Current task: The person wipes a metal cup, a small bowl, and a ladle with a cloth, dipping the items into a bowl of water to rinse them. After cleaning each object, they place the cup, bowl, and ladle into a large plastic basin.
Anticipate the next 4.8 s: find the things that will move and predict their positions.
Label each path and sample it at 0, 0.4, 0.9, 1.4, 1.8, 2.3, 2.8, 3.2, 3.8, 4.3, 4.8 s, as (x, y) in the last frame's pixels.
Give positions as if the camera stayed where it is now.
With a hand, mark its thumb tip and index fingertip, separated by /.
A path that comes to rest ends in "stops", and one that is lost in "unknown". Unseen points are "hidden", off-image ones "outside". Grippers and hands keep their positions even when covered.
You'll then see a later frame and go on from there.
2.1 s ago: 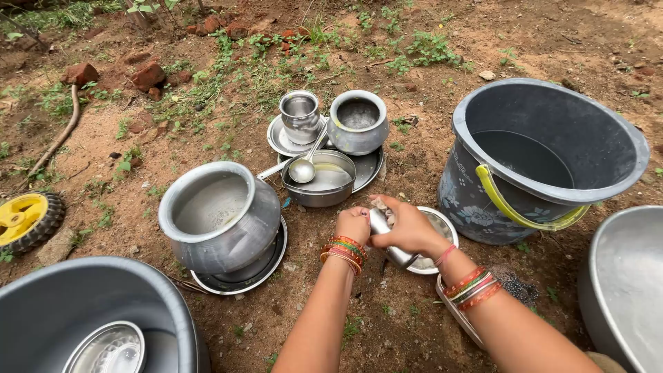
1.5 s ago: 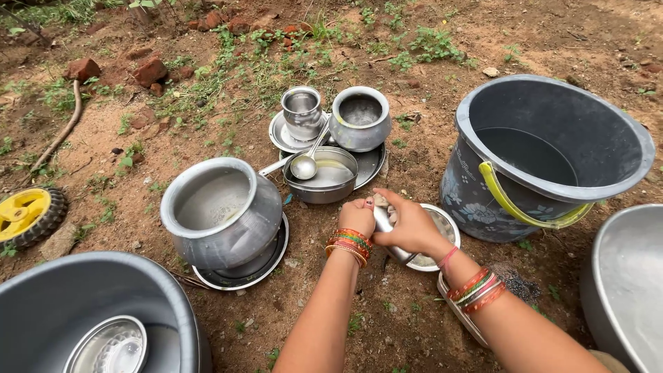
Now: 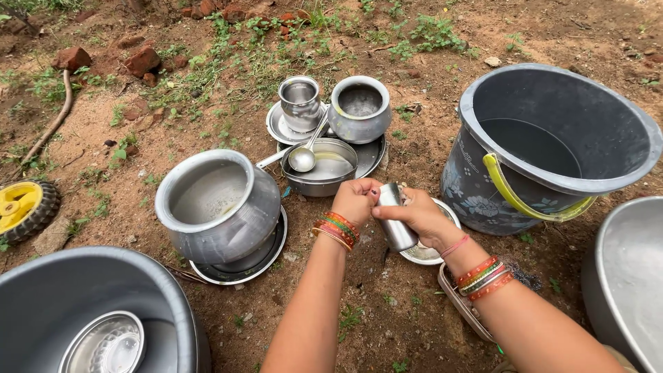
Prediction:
steel tumbler cup: (397, 220) (383, 210) (394, 221) (399, 226) (394, 225) (381, 220) (393, 227) (400, 224) (388, 218) (382, 212) (377, 215)
small beige scrubbing cloth: (404, 195) (379, 192) (383, 200) (397, 197) (389, 196) (377, 197) (386, 196) (402, 199) (399, 203) (384, 193) (373, 196)
left hand: (380, 191)/(386, 192) (381, 195)/(385, 200) (382, 207)/(389, 206) (380, 207)/(387, 202) (377, 204)/(383, 199) (379, 207)/(383, 207) (382, 212)/(387, 206) (378, 205)/(386, 200) (373, 198)/(376, 193) stops
right hand: (377, 213)/(379, 202) (379, 228)/(382, 180) (380, 232)/(380, 188) (382, 228)/(374, 194) (379, 228)/(375, 188) (375, 239)/(379, 182) (379, 236)/(380, 189) (386, 226)/(377, 203) (380, 230)/(376, 205) (382, 240)/(381, 185) (382, 238)/(379, 183)

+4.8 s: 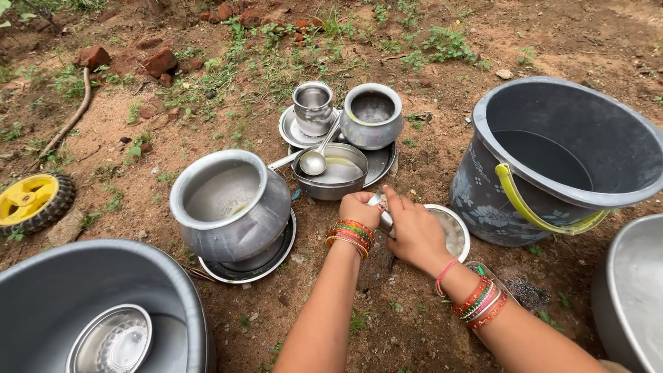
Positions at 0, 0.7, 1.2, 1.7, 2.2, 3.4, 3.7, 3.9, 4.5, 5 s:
steel tumbler cup: (385, 219) (388, 220) (388, 221) (395, 211) (364, 213) (383, 196) (395, 217) (395, 214) (389, 219) (383, 204)
small beige scrubbing cloth: (383, 200) (389, 200) (388, 202) (417, 245) hidden hidden (396, 180) (407, 184) (392, 181) (390, 187)
left hand: (384, 203)/(381, 200) (383, 200)/(383, 201) (389, 208)/(383, 205) (390, 191)/(375, 183) (376, 199)/(359, 216) (371, 192)/(361, 181) (387, 191)/(392, 186) (383, 190)/(392, 193) (358, 190)/(384, 190) (363, 191)/(383, 191)
right hand: (391, 241)/(390, 187) (391, 243)/(391, 185) (392, 247)/(392, 188) (401, 210)/(392, 219) (387, 206)/(377, 197) (393, 207)/(395, 181) (398, 186)/(394, 164) (406, 190)/(403, 173) (398, 185)/(383, 173) (391, 197)/(392, 169)

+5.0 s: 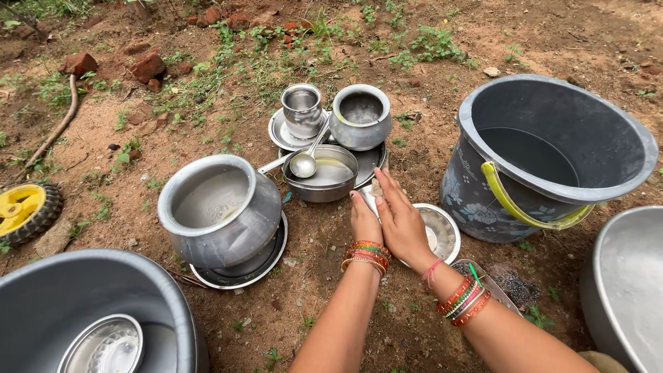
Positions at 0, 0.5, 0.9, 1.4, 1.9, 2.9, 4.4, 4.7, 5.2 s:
steel tumbler cup: (372, 205) (392, 216) (373, 205) (362, 204) (376, 221) (372, 209) (374, 211) (368, 196) (380, 205)
small beige scrubbing cloth: (377, 189) (403, 191) (402, 197) (374, 225) (370, 257) (376, 243) hidden (385, 229) (384, 235)
left hand: (352, 192)/(373, 191) (403, 245)/(393, 213) (385, 225)/(368, 196) (353, 182)/(350, 180) (380, 204)/(366, 193) (374, 186)/(374, 190) (372, 187)/(367, 191) (360, 170)/(367, 170) (384, 182)/(365, 181)
right hand: (378, 199)/(378, 171) (394, 198)/(401, 190) (388, 190)/(396, 189) (370, 228)/(369, 225) (373, 268)/(368, 244) (374, 264)/(366, 234) (385, 271)/(369, 234) (400, 236)/(364, 202) (385, 273)/(382, 247)

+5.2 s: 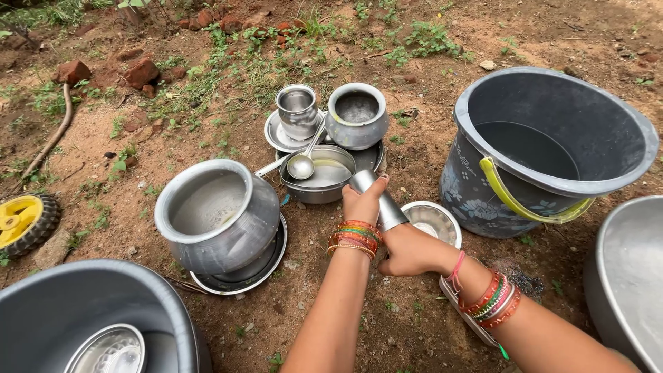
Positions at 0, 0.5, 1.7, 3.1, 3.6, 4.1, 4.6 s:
steel tumbler cup: (380, 202) (376, 202) (375, 190) (371, 188) (370, 203) (370, 186) (381, 194)
small beige scrubbing cloth: (384, 232) (383, 237) (399, 230) (398, 230) (399, 222) (400, 213) (406, 207)
left hand: (383, 179)/(364, 179) (372, 173)/(372, 177) (366, 171)/(368, 170) (371, 168)/(368, 170) (370, 179)/(365, 189) (368, 168)/(363, 167) (375, 180)/(380, 177)
right hand: (387, 270)/(383, 245) (379, 264)/(369, 225) (400, 197)/(389, 191) (390, 196)/(386, 197) (377, 236)/(377, 226) (381, 203)/(381, 189) (389, 211)/(386, 199)

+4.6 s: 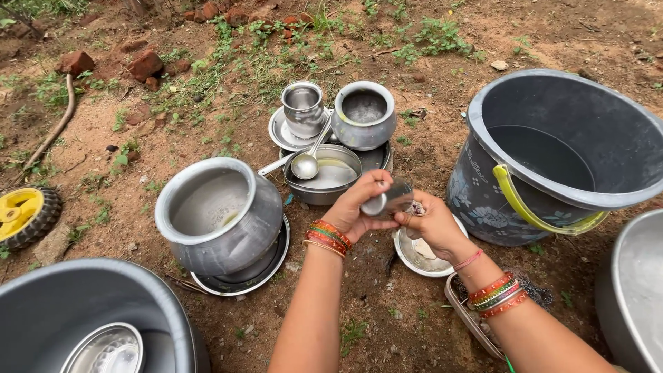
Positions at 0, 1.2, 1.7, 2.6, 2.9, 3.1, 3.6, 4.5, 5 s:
steel tumbler cup: (387, 199) (362, 229) (354, 226) (354, 233) (370, 239) (341, 217) (359, 229) (356, 222) (365, 222)
small beige scrubbing cloth: (413, 212) (358, 220) (347, 219) (348, 217) (365, 215) (337, 207) (354, 205) (351, 210) (361, 204)
left hand: (382, 185)/(387, 181) (370, 229)/(373, 236) (363, 234)/(368, 234) (355, 230)/(361, 226) (351, 228)/(358, 222) (353, 222)/(358, 211) (348, 223)/(353, 216) (357, 221)/(359, 222) (362, 216)/(365, 209)
right hand: (395, 216)/(393, 203) (371, 249)/(360, 204) (363, 239)/(349, 195) (355, 253)/(349, 199) (357, 255)/(345, 205) (359, 241)/(341, 188) (350, 246)/(345, 186) (358, 251)/(355, 195) (359, 237)/(359, 190)

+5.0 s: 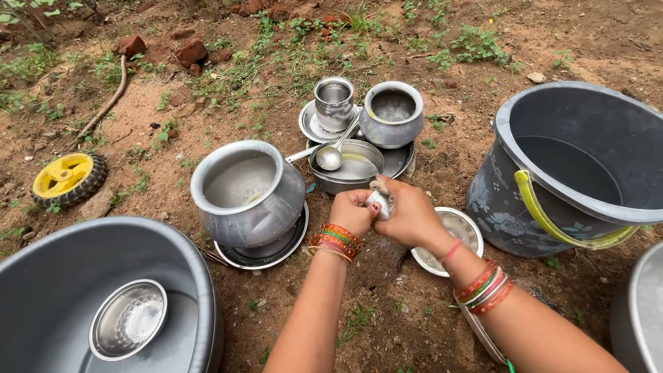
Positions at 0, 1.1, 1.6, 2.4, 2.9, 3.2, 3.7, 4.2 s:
steel tumbler cup: (383, 208) (375, 200) (388, 215) (376, 205) (371, 199) (393, 216) (396, 213) (397, 219)
small beige scrubbing cloth: (381, 190) (373, 181) (383, 188) (371, 184) (370, 185) (391, 187) stops
left hand: (380, 204)/(384, 198) (368, 195)/(372, 189) (369, 200)/(374, 194) (370, 191)/(375, 191) (373, 196)/(374, 193) (373, 195)/(380, 194) (377, 194)/(385, 191) (378, 200)/(386, 201)
right hand: (375, 221)/(380, 177) (365, 210)/(370, 170) (371, 223)/(366, 192) (372, 222)/(376, 173) (373, 225)/(376, 174) (374, 221)/(370, 196) (376, 217)/(371, 196) (377, 223)/(373, 204)

